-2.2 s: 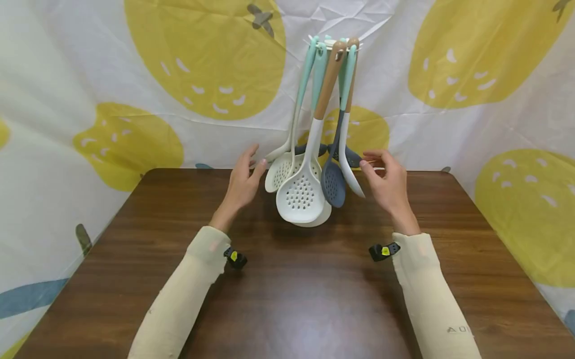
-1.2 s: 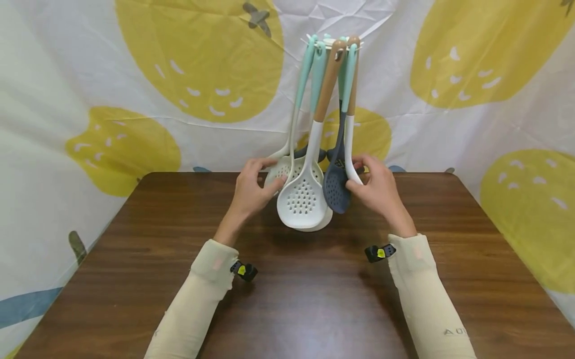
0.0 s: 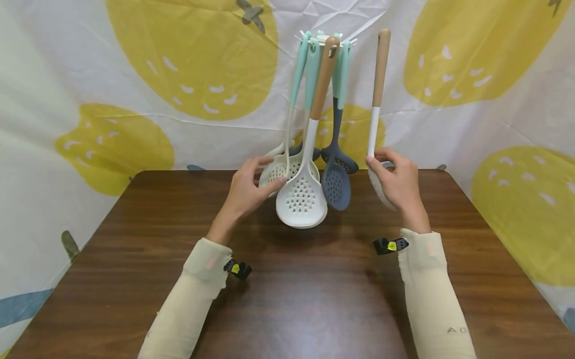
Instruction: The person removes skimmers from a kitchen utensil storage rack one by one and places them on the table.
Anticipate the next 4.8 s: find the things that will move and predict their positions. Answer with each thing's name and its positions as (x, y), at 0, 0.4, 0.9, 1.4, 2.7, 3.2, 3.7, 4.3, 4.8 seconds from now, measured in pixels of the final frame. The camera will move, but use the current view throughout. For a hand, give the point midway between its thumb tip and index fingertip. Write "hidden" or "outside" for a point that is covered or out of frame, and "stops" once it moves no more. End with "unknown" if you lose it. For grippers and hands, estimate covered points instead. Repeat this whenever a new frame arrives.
white skimmer with wooden handle: (374, 126) (397, 141) (447, 180) (461, 210) (463, 216) (463, 218) (461, 222) stops
right hand: (358, 160) (381, 170) (430, 195) (443, 222) (449, 228) (447, 226) (448, 226) (448, 201) (428, 176)

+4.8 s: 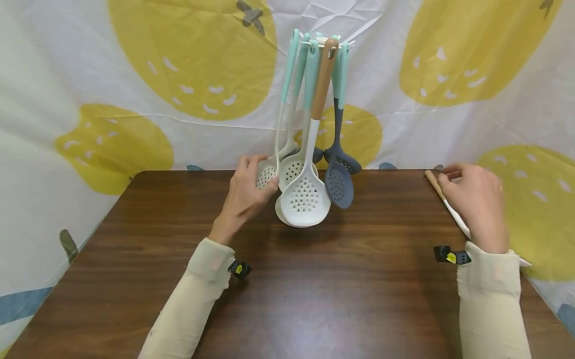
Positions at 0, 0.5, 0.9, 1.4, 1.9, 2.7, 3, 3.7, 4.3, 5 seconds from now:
cream skimmer with mint handle: (279, 123) (263, 118) (237, 128) (196, 164) (151, 202) (137, 210) stops
dark gray skimmer with mint handle: (338, 134) (338, 134) (338, 134) (338, 134) (338, 134) (338, 134) (338, 134) (339, 135) (354, 132) (397, 159)
left hand: (269, 169) (259, 163) (242, 170) (194, 198) (152, 229) (144, 229) (145, 228) (148, 224) (174, 198) (239, 184)
right hand: (426, 174) (363, 160) (328, 156) (322, 165) (322, 165) (322, 165) (322, 165) (325, 164) (336, 161) (380, 179)

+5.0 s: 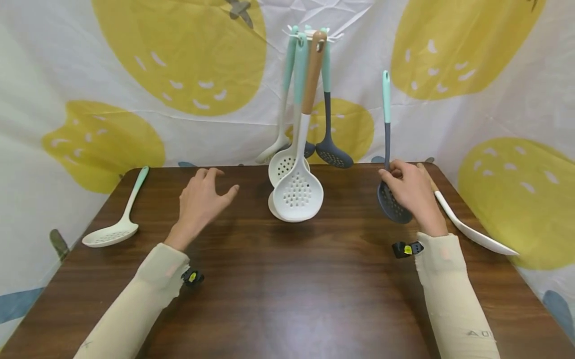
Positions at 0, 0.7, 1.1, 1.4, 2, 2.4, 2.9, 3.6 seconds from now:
dark gray skimmer with mint handle: (387, 153) (411, 191) (419, 197) (418, 201) stops
left hand: (230, 181) (272, 168) (274, 167) (275, 167) (274, 168) (274, 168) (273, 169) (266, 170)
right hand: (371, 172) (398, 198) (409, 205) (408, 207) (407, 209) (409, 206) (408, 194) (403, 178)

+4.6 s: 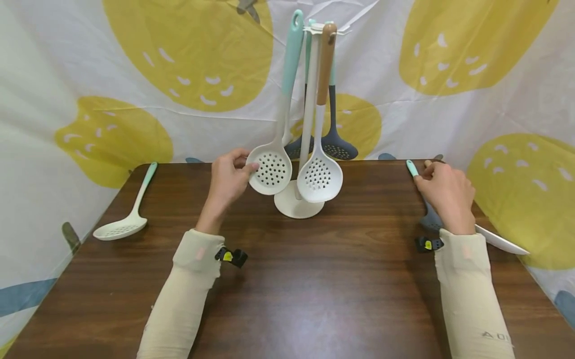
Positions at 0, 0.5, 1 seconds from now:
cream skimmer with mint handle: (282, 116) (248, 120) (189, 151)
left hand: (256, 162) (230, 169) (180, 194)
right hand: (406, 176) (389, 172) (348, 147)

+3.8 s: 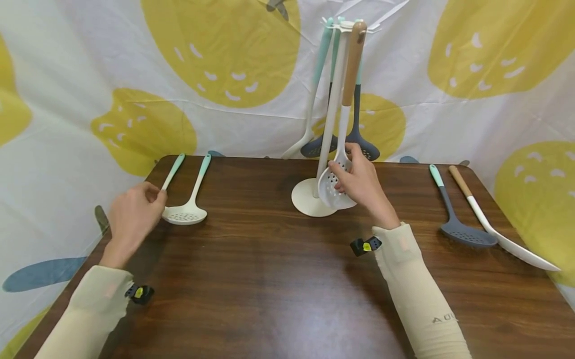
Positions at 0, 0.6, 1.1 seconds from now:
left hand: (166, 192) (187, 186) (208, 183)

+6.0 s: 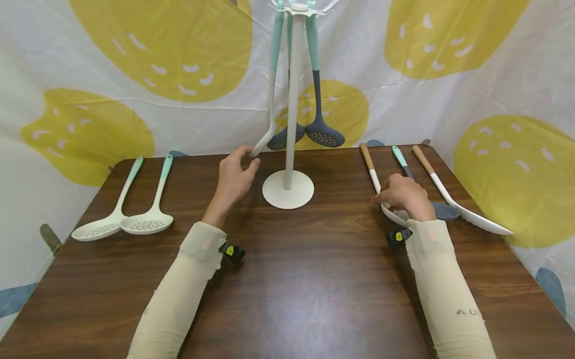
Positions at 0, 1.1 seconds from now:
right hand: (366, 199) (368, 180)

